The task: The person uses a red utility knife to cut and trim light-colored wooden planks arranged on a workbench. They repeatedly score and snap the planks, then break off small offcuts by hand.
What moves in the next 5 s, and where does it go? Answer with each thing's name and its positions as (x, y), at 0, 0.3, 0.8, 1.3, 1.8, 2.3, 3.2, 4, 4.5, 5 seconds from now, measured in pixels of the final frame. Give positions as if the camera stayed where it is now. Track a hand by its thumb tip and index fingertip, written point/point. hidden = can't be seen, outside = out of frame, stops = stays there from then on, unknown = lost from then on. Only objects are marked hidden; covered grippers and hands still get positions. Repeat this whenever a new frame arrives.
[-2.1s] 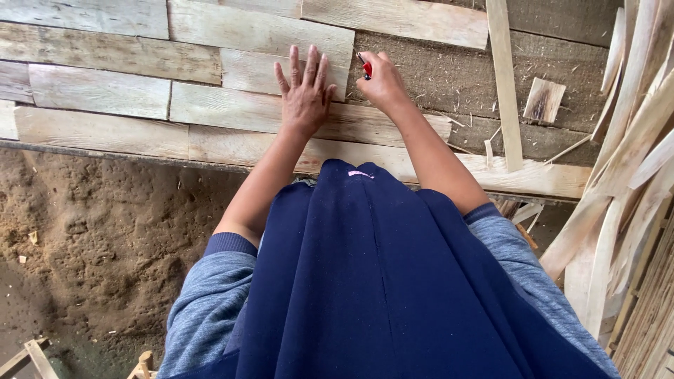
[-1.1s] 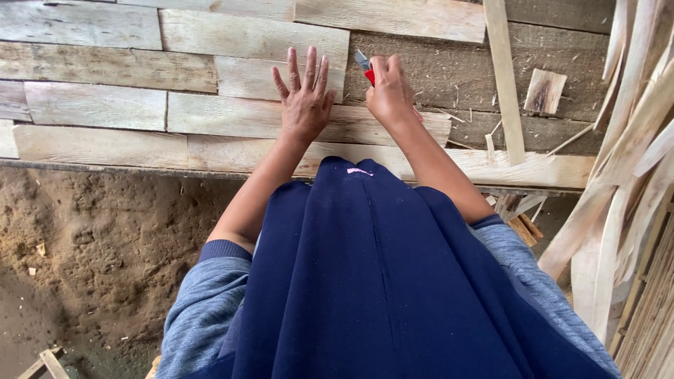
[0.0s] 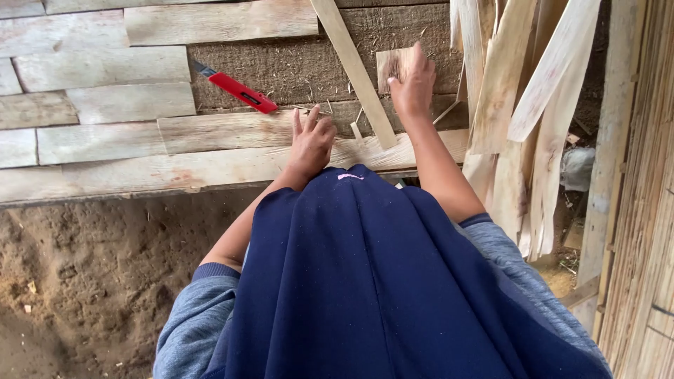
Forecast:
square wood offcut: (394, 69) (419, 58) (412, 66) (412, 66) (412, 66) (412, 66) (412, 66) (419, 71) (359, 99) (351, 121)
long narrow wood strip: (353, 67) (353, 67) (353, 67) (353, 67) (353, 67) (384, 37) (359, 40) stops
thin wood sliver: hidden hidden hidden hidden hidden hidden hidden hidden (412, 88) (366, 52)
short wood scrap: (356, 131) (356, 131) (356, 131) (376, 103) (396, 56) (394, 54) (390, 51) (390, 75) hidden hidden
left hand: (327, 138)/(332, 131) (324, 140)/(335, 131) (318, 136)/(318, 128) (340, 119)/(336, 115) (336, 129)/(342, 113) (313, 125)/(315, 108) (319, 135)/(322, 115) (352, 122)/(356, 104) (354, 99)/(355, 91) (340, 109)/(343, 99)
right hand: (394, 81)/(420, 41) (405, 78)/(412, 56) (372, 105)/(375, 103) (373, 107)/(376, 96) (403, 105)/(402, 101) (394, 97)/(401, 91) (381, 79)/(395, 77) (398, 88)/(403, 71) (357, 130)/(359, 83) (392, 91)/(392, 86)

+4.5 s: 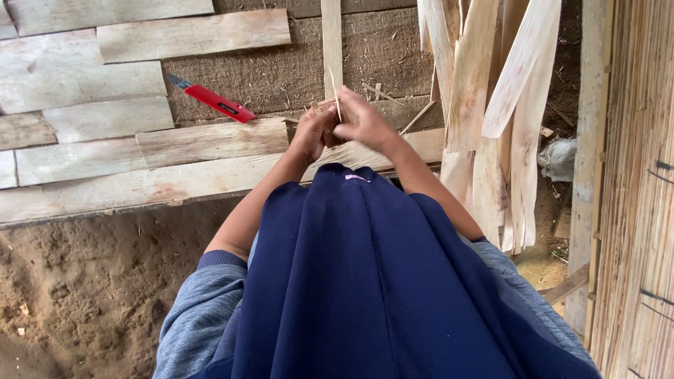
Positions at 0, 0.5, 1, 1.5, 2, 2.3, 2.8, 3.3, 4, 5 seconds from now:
square wood offcut: (336, 108) (332, 129) (315, 136) (264, 125) (269, 138) (308, 143) (392, 174) (478, 198) (573, 207) hidden
thin wood sliver: (385, 96) (342, 62) (330, 50) (284, 109) (289, 101) (285, 117) (382, 141) hidden hidden hidden
left hand: (334, 108)/(335, 100) (320, 118)/(323, 108) (310, 124)/(313, 113) (248, 118)/(248, 107) (255, 127)/(256, 116) (308, 119)/(311, 109) (398, 156)/(407, 144) (482, 185)/(490, 180) (579, 197)/(560, 196) (378, 143)/(384, 135)
right hand: (335, 139)/(335, 94) (371, 98)/(371, 94) (354, 66)/(355, 70) (300, 131)/(309, 122) (306, 120)/(309, 121) (314, 144)/(320, 136) (412, 157)/(414, 150) (479, 186)/(497, 179) (580, 202)/(580, 203) (396, 145)/(402, 129)

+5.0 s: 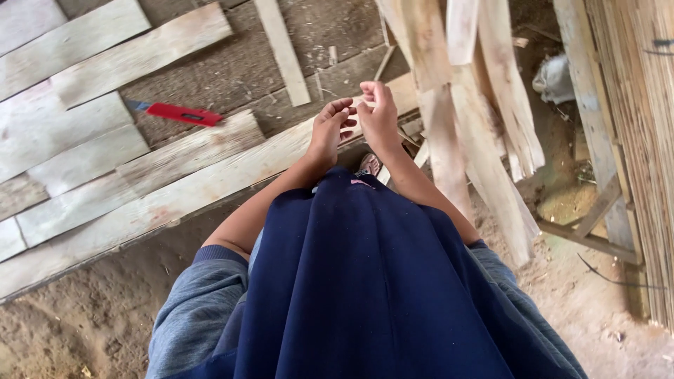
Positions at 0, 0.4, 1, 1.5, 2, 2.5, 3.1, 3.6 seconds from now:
left hand: (347, 110)/(351, 101) (310, 112)/(310, 100) (319, 104)/(320, 93) (324, 102)/(324, 90) (321, 95)/(323, 87) (322, 93)/(325, 85) (332, 98)/(336, 92) (339, 106)/(343, 102)
right hand: (363, 105)/(364, 87) (324, 98)/(326, 86) (342, 60)/(343, 52) (339, 54)/(338, 47) (342, 51)/(339, 43) (340, 53)/(340, 44) (360, 57)/(358, 48) (379, 72)/(380, 70)

